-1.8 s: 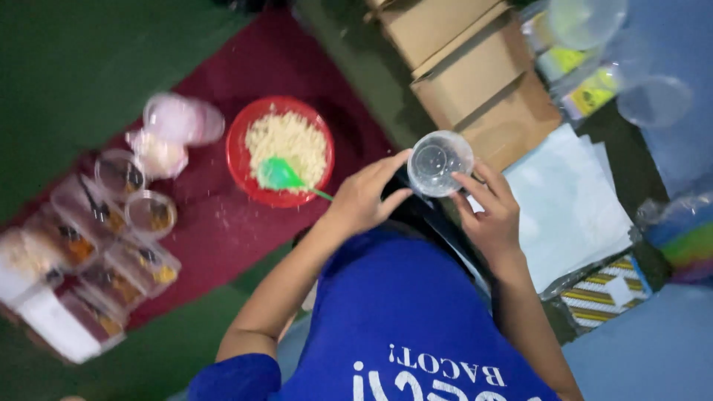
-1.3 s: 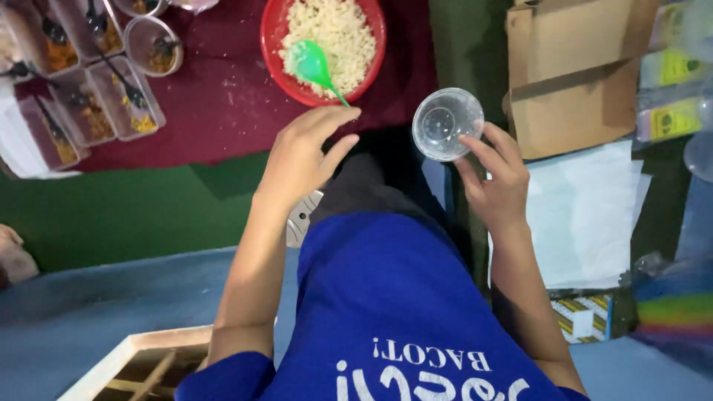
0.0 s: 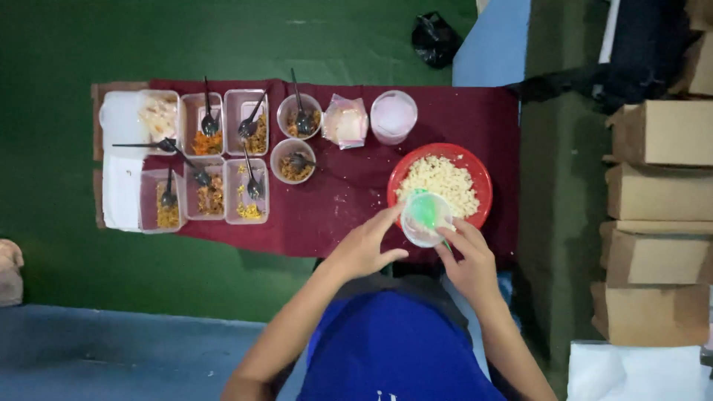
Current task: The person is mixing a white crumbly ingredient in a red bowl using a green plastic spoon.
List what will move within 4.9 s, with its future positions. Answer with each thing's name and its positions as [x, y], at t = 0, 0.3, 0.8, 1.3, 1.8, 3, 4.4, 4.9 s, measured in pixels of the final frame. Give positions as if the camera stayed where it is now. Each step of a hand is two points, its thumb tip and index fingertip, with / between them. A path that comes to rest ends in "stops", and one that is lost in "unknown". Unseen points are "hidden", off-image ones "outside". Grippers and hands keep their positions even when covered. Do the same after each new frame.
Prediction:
small clear plastic cup: [426, 218] [410, 205] [439, 219] [429, 245] [377, 247] [339, 216] [339, 219] [332, 212]
left hand: [408, 256]/[406, 203] [412, 241]/[394, 179] [445, 256]/[410, 193] [443, 280]/[405, 220] [384, 275]/[359, 224] [340, 237]/[330, 200] [341, 241]/[328, 203] [338, 229]/[318, 195]
right hand: [435, 242]/[437, 229] [424, 228]/[424, 213] [461, 237]/[459, 223] [451, 258]/[448, 243] [396, 263]/[394, 246] [354, 229]/[353, 218] [356, 230]/[362, 215] [363, 226]/[365, 221]

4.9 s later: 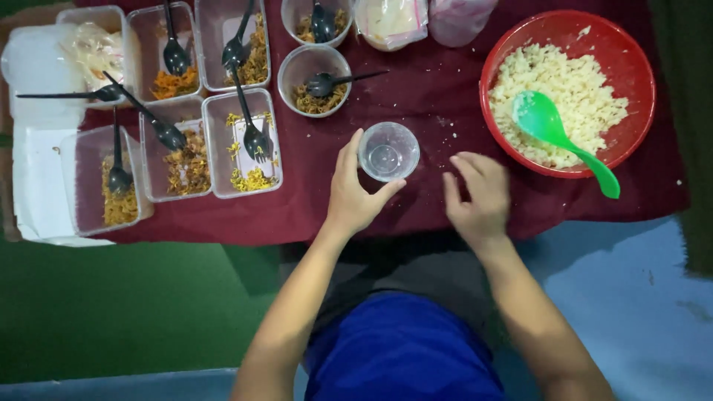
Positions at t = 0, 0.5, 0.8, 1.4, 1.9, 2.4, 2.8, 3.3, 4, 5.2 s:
small clear plastic cup: [388, 153] [384, 150] [373, 149] [344, 151] [346, 150] [346, 150] [330, 161] [309, 151] stops
red bowl of white crumbly food: [567, 95] [563, 97] [514, 109] [480, 118] [478, 119] [481, 120] [480, 124] [480, 124] [446, 155] [440, 153]
green plastic spoon: [557, 134] [557, 134] [557, 134] [485, 160] [546, 95] [502, 112] [529, 103] [531, 104] [500, 166] [487, 103]
left hand: [403, 184]/[358, 130] [397, 181]/[355, 129] [389, 178]/[344, 131] [359, 184]/[311, 134] [439, 191]/[402, 140] [441, 190]/[400, 127] [377, 176]/[364, 163] [355, 171]/[351, 167] [379, 167]/[374, 161] [404, 213]/[370, 177]
right hand: [446, 171]/[452, 157] [524, 160]/[515, 150] [498, 185]/[478, 177] [497, 168]/[513, 154] [566, 112]/[572, 87] [547, 128]/[519, 105] [544, 117]/[541, 96] [544, 118]/[546, 98] [512, 185]/[515, 164] [510, 120]/[505, 94]

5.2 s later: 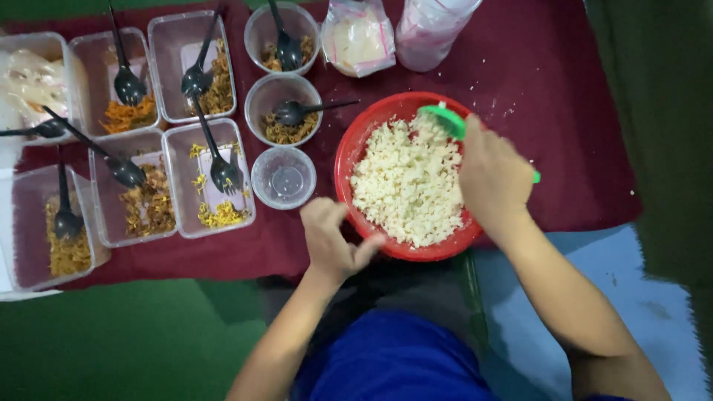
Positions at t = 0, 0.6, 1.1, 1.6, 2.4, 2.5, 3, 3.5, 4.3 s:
green plastic spoon: [456, 126] [411, 142] [433, 156] [414, 143] [427, 134] [418, 143] [423, 152] [427, 155] [437, 155]
left hand: [384, 243]/[346, 208] [378, 230]/[370, 226] [361, 215]/[334, 202] [363, 214]/[339, 220] [349, 198]/[343, 211] [346, 194]/[341, 208] [345, 197]/[345, 219] [357, 204]/[352, 224] [349, 200]/[352, 223]
right hand: [481, 145]/[474, 120] [427, 157]/[427, 148] [456, 179]/[453, 163] [440, 155]/[432, 146] [458, 146]/[444, 130] [437, 161]/[433, 149] [447, 178]/[436, 150] [445, 175]/[439, 163] [458, 176]/[447, 150]

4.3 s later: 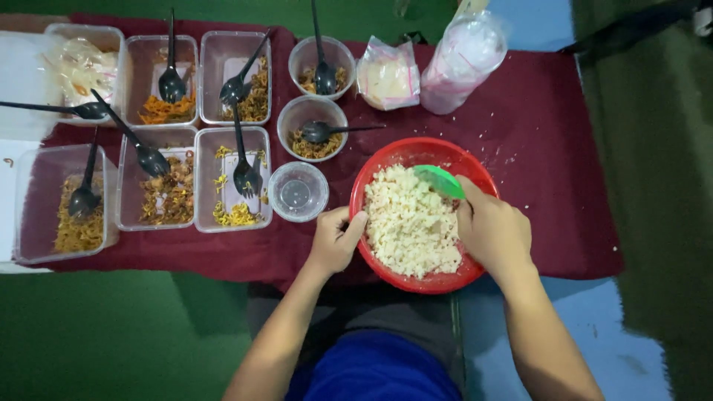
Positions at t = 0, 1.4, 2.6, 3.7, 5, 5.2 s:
red bowl of white crumbly food: [424, 215] [425, 210] [422, 211] [427, 218] [417, 200] [415, 200]
green plastic spoon: [448, 185] [439, 179] [447, 192] [465, 177] [430, 186] [433, 187]
left hand: [363, 213]/[362, 236] [377, 227]/[354, 237] [356, 210]/[352, 215] [393, 276]/[383, 259] [345, 212]/[345, 215] [345, 213]/[344, 216]
right hand: [465, 206]/[457, 182] [449, 199]/[451, 191] [471, 210]/[463, 193] [483, 194]/[482, 177] [457, 205]/[445, 194] [459, 204]/[447, 187]

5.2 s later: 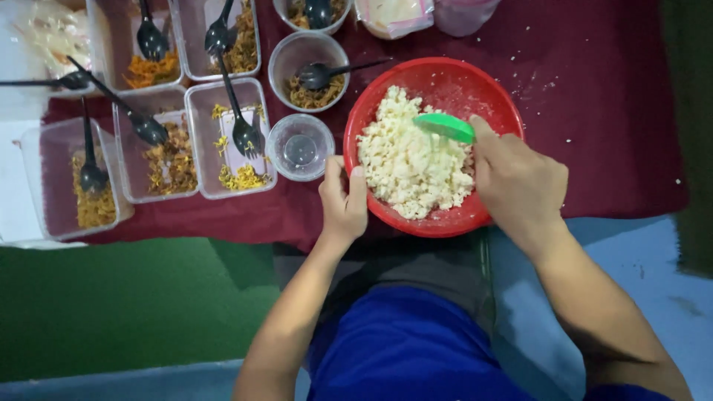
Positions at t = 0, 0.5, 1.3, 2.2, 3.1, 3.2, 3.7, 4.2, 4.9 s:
red bowl of white crumbly food: [433, 147] [432, 146] [435, 148] [432, 149] [430, 149] [428, 149] [420, 147] [416, 148] [431, 143]
green plastic spoon: [455, 129] [445, 140] [436, 116] [440, 143] [445, 139] [455, 127] [434, 133] [414, 118] [443, 103]
right hand: [486, 147]/[471, 128] [479, 155]/[465, 139] [459, 132]/[457, 119] [461, 166]/[449, 142] [465, 157]/[457, 134] [476, 147]/[468, 122] [456, 153]/[448, 132] [436, 133]/[426, 107] [475, 130]/[469, 115]

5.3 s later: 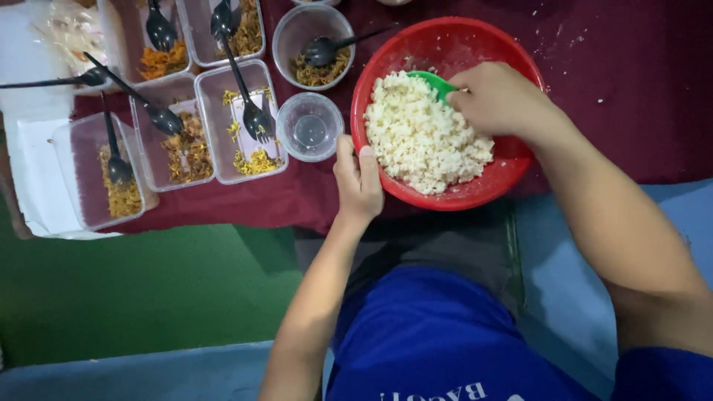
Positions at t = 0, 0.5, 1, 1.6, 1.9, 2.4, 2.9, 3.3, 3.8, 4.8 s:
red bowl of white crumbly food: [448, 114] [443, 111] [442, 109] [449, 116] [451, 116] [449, 119] [451, 118] [449, 118] [445, 118] [430, 125]
green plastic spoon: [440, 88] [469, 119] [456, 121] [431, 108] [441, 94] [450, 84] [451, 121] [452, 87] [457, 101] [470, 104]
right hand: [456, 94]/[465, 119] [524, 123]/[490, 104] [506, 124]/[473, 109] [463, 128]/[449, 110] [477, 114]/[466, 101] [472, 100]/[479, 101] [478, 129]/[469, 120] [480, 100]/[474, 88] [482, 114]/[476, 95] [500, 111]/[485, 94]

